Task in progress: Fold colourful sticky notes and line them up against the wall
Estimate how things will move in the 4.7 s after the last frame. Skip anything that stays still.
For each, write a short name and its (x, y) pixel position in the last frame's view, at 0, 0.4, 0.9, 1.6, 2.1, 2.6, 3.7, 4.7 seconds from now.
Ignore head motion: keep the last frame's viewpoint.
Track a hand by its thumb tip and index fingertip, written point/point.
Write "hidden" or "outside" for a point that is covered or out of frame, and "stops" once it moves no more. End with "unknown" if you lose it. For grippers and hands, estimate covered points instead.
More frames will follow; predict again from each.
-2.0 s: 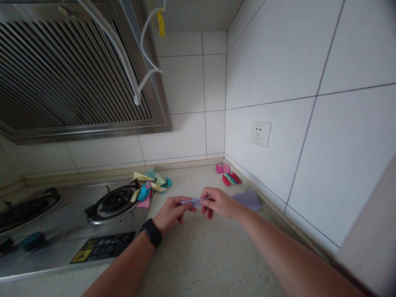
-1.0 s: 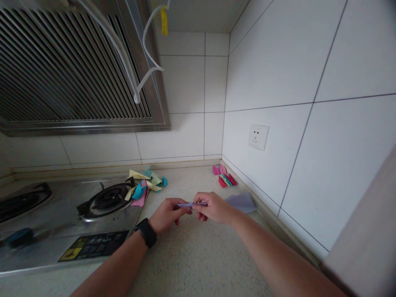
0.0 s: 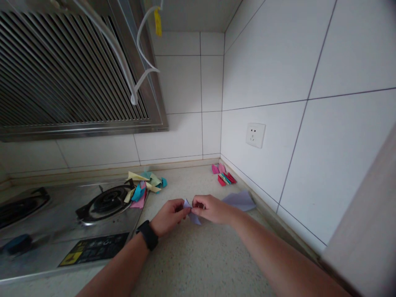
small lavender folded sticky note: (191, 212) (193, 210) (193, 212) (194, 219) (192, 218) (194, 220) (191, 205) (192, 201)
left hand: (192, 208)/(188, 214) (193, 209)/(192, 216) (192, 211)/(193, 219) (194, 223)/(190, 236) (198, 222)/(196, 239) (199, 223)/(199, 239) (190, 204)/(192, 211) (191, 204)/(190, 204)
right hand: (193, 210)/(195, 211) (193, 208)/(195, 211) (192, 209)/(196, 213) (194, 218)/(195, 216) (193, 216)/(194, 216) (194, 216)/(196, 215) (197, 206)/(199, 206) (195, 201)/(194, 199)

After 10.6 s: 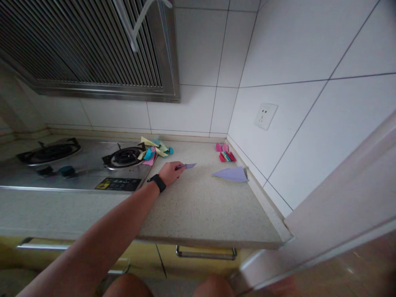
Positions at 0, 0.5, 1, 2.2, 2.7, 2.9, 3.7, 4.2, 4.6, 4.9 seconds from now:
left hand: (186, 167)/(185, 170) (186, 168)/(186, 171) (187, 169)/(188, 171) (190, 169)/(193, 173) (189, 169)/(191, 175) (189, 170)/(191, 176) (191, 172)/(191, 177) (191, 171)/(192, 176) (191, 170)/(192, 175) (190, 169)/(191, 172)

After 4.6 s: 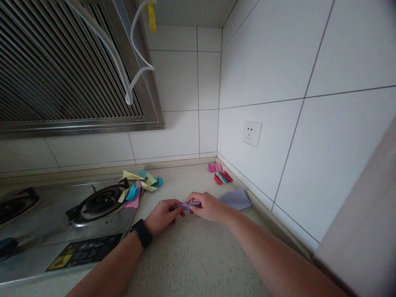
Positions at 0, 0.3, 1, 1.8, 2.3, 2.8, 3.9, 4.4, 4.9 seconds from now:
small lavender folded sticky note: (186, 205) (187, 203) (187, 207) (187, 207) (186, 201) (185, 200) (216, 179) stops
left hand: (185, 208)/(187, 212) (184, 206)/(185, 209) (186, 209)/(189, 214) (185, 207)/(188, 213) (182, 203)/(184, 206) (180, 201)/(181, 196) (182, 208)/(185, 205) stops
right hand: (191, 209)/(187, 206) (192, 206)/(188, 201) (190, 209)/(190, 209) (190, 208)/(188, 207) (194, 201)/(192, 201) (195, 203)/(192, 202) (207, 190)/(216, 192) (209, 190)/(217, 189) (209, 192)/(217, 188)

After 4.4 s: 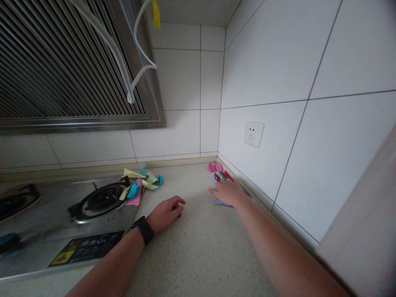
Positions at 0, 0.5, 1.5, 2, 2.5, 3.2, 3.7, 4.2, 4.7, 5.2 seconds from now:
pink folded sticky note: (136, 197) (136, 197) (136, 197) (136, 197) (136, 197) (136, 197) (136, 197) (138, 186) (139, 187) (183, 176)
left hand: (183, 207)/(186, 205) (183, 208)/(186, 206) (184, 209)/(187, 207) (184, 209)/(187, 207) (182, 211)/(185, 213) (165, 200)/(169, 198) unknown
right hand: (209, 189)/(218, 188) (210, 191)/(217, 187) (208, 191)/(217, 189) (201, 191)/(202, 185) (189, 221)/(188, 215) (191, 218)/(186, 214) (190, 216)/(186, 215) (190, 216)/(186, 214) (190, 218)/(186, 214) (196, 187)/(191, 188)

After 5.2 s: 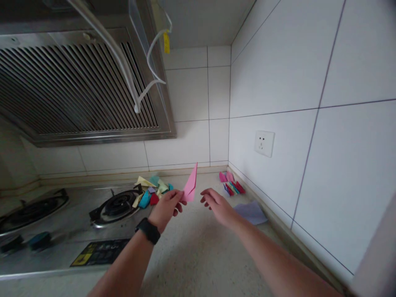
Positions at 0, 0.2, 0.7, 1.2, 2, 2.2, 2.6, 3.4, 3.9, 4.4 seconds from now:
pink folded sticky note: (191, 185) (200, 197) (192, 207) (194, 209) (196, 210) (195, 209) (197, 211) (197, 213) stops
left hand: (183, 191)/(184, 198) (194, 203)/(194, 211) (202, 221)/(207, 210) (198, 212)/(205, 212) (195, 216)/(201, 210) (195, 212)/(201, 211) (198, 211)/(203, 215) (198, 211)/(200, 218) (197, 210)/(200, 216) (197, 209)/(201, 213)
right hand: (204, 196)/(200, 197) (204, 195)/(203, 199) (197, 213)/(196, 210) (200, 206)/(200, 210) (202, 207)/(201, 208) (201, 207)/(201, 208) (202, 206)/(200, 199) (201, 210)/(197, 209) stops

